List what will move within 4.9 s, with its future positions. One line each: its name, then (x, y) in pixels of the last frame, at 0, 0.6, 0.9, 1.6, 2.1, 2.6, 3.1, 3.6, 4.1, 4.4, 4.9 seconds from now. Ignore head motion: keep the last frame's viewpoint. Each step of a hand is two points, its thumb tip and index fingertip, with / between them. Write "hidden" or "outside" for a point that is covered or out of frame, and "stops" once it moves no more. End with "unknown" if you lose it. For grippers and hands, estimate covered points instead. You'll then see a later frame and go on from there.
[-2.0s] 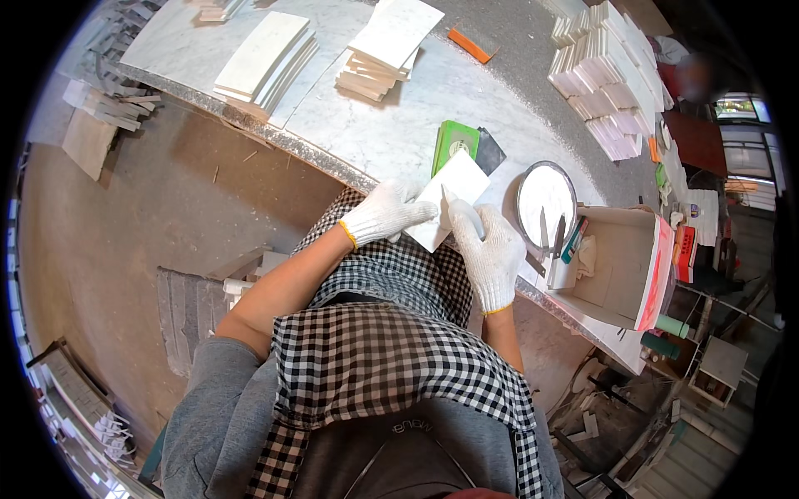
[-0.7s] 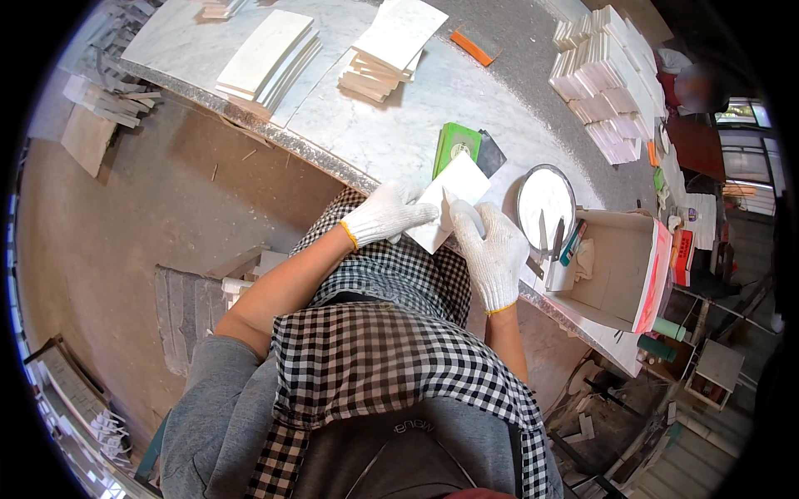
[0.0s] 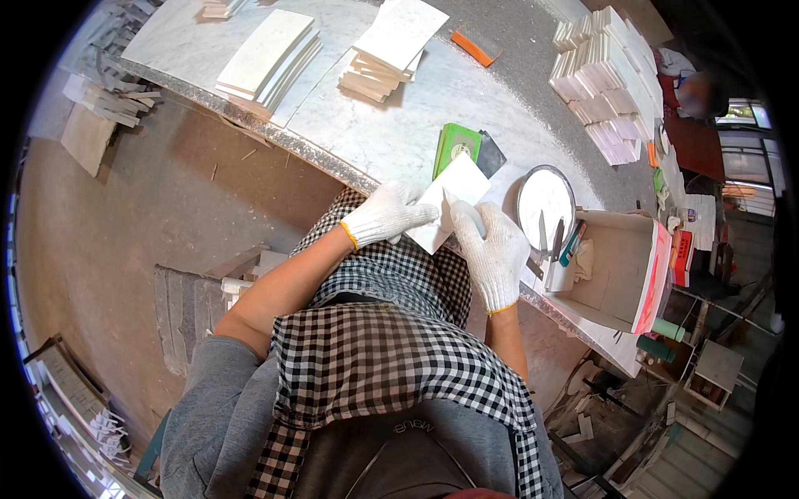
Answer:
white marble tile: (447, 201) (447, 202) (445, 202) (447, 202) (447, 203) (446, 203) (446, 202) (452, 185) (463, 147) stops
small glue bottle with red label: (459, 212) (469, 217) (485, 213) (504, 206) (500, 207) (492, 208) (468, 223) (471, 216) (466, 223) (460, 219) (431, 227)
left hand: (435, 211)/(426, 214) (435, 212)/(428, 212) (435, 212)/(432, 209) (435, 214)/(429, 213) (435, 212)/(427, 214) (437, 213)/(430, 210) (434, 214)/(426, 215) (434, 191)/(426, 193) (439, 142)/(421, 150) (428, 140)/(403, 130) (441, 214)/(430, 214)
right hand: (463, 212)/(474, 225) (474, 212)/(473, 223) (501, 212)/(482, 217) (517, 210)/(505, 196) (513, 210)/(501, 196) (502, 212)/(497, 198) (481, 219)/(481, 218) (485, 222)/(484, 214) (476, 239)/(476, 228) (464, 237)/(469, 222) (427, 259)/(438, 241)

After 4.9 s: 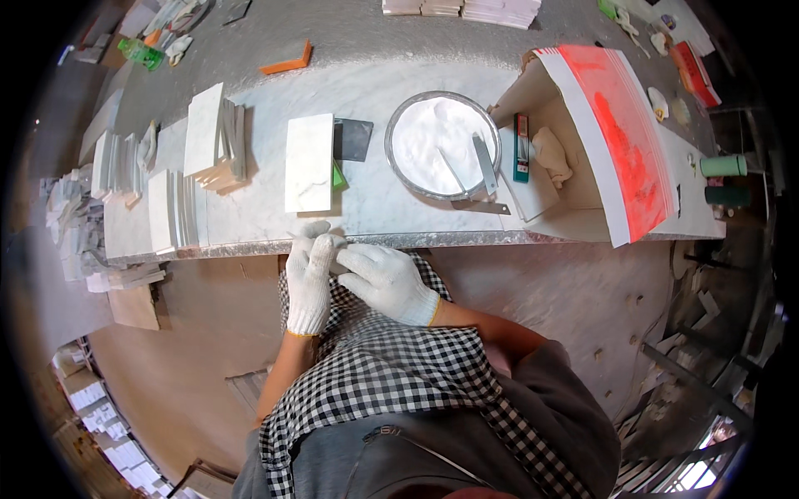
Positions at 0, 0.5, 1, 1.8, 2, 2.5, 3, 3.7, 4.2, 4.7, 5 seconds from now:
small glue bottle with red label: (332, 249) (318, 260) (304, 271) (248, 302) (246, 302) (243, 297) (248, 293) (252, 286) (248, 286) (254, 247) (254, 243)
flat metal blade: (481, 207) (474, 206) (468, 205) (236, 319) (228, 319) (223, 309) (228, 303) (232, 302) (233, 297) (246, 244) (244, 241)
left hand: (327, 235)/(334, 235) (326, 261)/(327, 256) (322, 277)/(321, 268) (252, 298)/(254, 299) (249, 298)/(254, 303) (246, 293)/(251, 299) (250, 291)/(250, 293) (257, 284)/(257, 290) (252, 284)/(253, 291) (259, 245)/(265, 255) (259, 244)/(265, 249)
right hand: (347, 277)/(343, 258) (469, 226)/(479, 194) (493, 216)/(486, 202) (254, 313)/(244, 297) (244, 316)/(242, 305) (239, 307)/(240, 298) (242, 301)/(248, 293) (245, 291)/(247, 297) (244, 283)/(246, 294) (253, 241)/(265, 244) (251, 239)/(262, 233)

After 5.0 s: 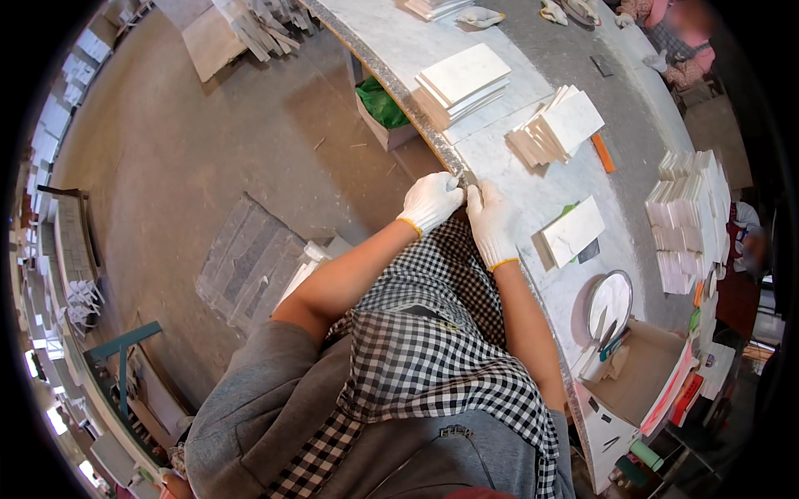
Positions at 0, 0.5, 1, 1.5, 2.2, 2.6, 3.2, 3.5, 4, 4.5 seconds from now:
flat metal blade: (471, 182) (464, 182) hidden hidden (473, 190) (488, 182) (484, 181) stops
right hand: (471, 187)/(475, 192) (474, 193)/(476, 194) (471, 193)/(472, 194) (469, 193)/(471, 192) (475, 195)/(484, 200) (486, 191)/(494, 194) (488, 187)/(487, 193) (485, 183)/(484, 191) (484, 182)/(487, 196) (485, 185)/(485, 202)

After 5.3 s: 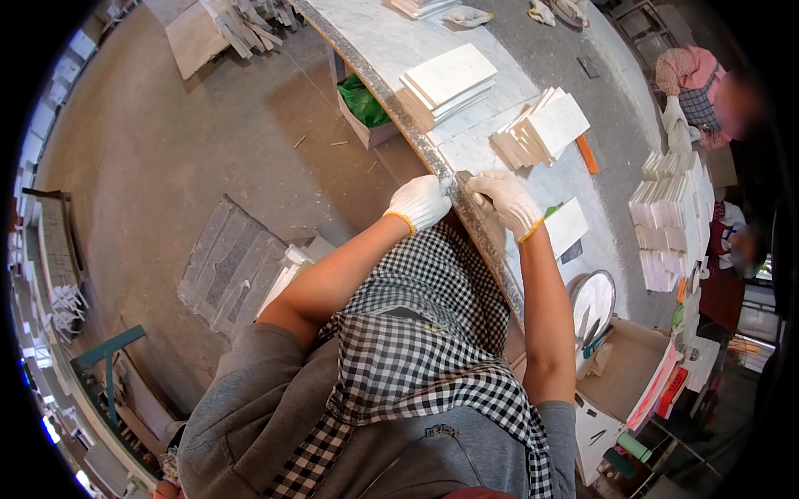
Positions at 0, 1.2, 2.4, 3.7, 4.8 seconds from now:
right hand: (471, 182)/(473, 195) (461, 179)/(466, 190) (465, 187)/(476, 193) (460, 195)/(461, 196) (473, 183)/(477, 191)

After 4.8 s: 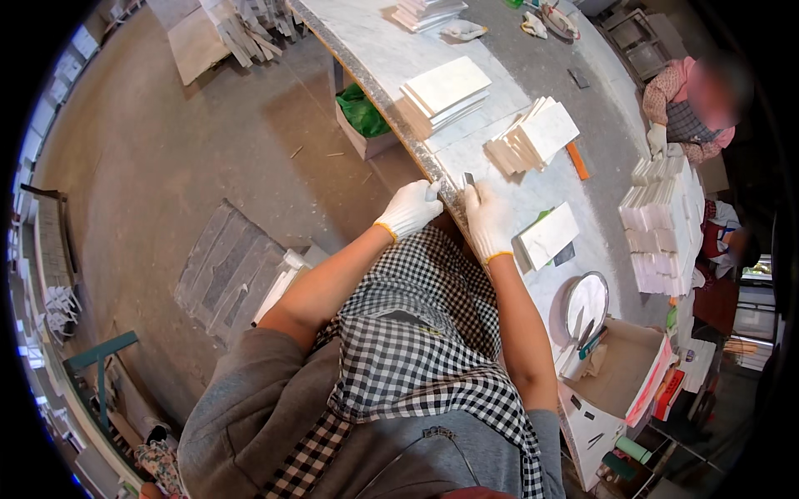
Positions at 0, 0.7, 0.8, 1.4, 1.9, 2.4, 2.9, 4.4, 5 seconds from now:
small glue bottle with red label: (433, 191) (431, 186) (432, 187) (435, 188) (435, 186) (430, 187) (429, 188) (426, 187) (353, 156)
flat metal blade: (469, 181) (462, 187) (461, 187) (453, 184) (447, 181) (454, 184) (451, 183) (451, 182) (477, 194)
left hand: (437, 202)/(428, 197) (435, 194)/(427, 191) (438, 194)/(429, 191) (440, 192)/(425, 198) (442, 190)/(423, 199) (437, 193)/(421, 197) (435, 193)/(420, 199) (433, 194)/(417, 196) (364, 164)/(345, 163)
right hand: (467, 189)/(471, 197) (459, 199)/(463, 197) (458, 199)/(464, 200) (450, 198)/(458, 200) (449, 202)/(452, 201) (452, 199)/(459, 198) (447, 197)/(456, 201) (451, 196)/(456, 199) (479, 204)/(477, 215)

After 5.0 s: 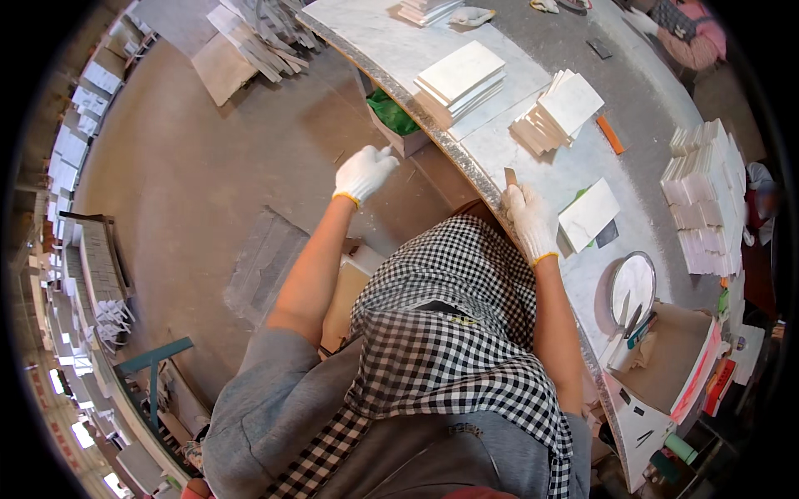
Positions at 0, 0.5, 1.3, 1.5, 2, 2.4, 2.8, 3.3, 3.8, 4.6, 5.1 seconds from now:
small glue bottle with red label: (383, 153) (348, 147) (384, 139) (430, 159) (464, 172) (464, 174) (462, 195) stops
flat metal blade: (511, 178) (508, 177) (509, 180) (507, 178) (490, 169) (483, 165) (480, 158) stops
left hand: (395, 160)/(377, 161) (358, 147)/(341, 159) (403, 154)/(391, 147) (452, 177)/(434, 163) (480, 182)/(455, 175) (476, 167)/(461, 186) (473, 167)/(468, 192) stops
right hand: (513, 188)/(513, 200) (510, 186)/(512, 198) (507, 189)/(513, 198) (507, 190)/(513, 196) (488, 190)/(494, 189) (480, 183)/(490, 189) (477, 178)/(487, 183) stops

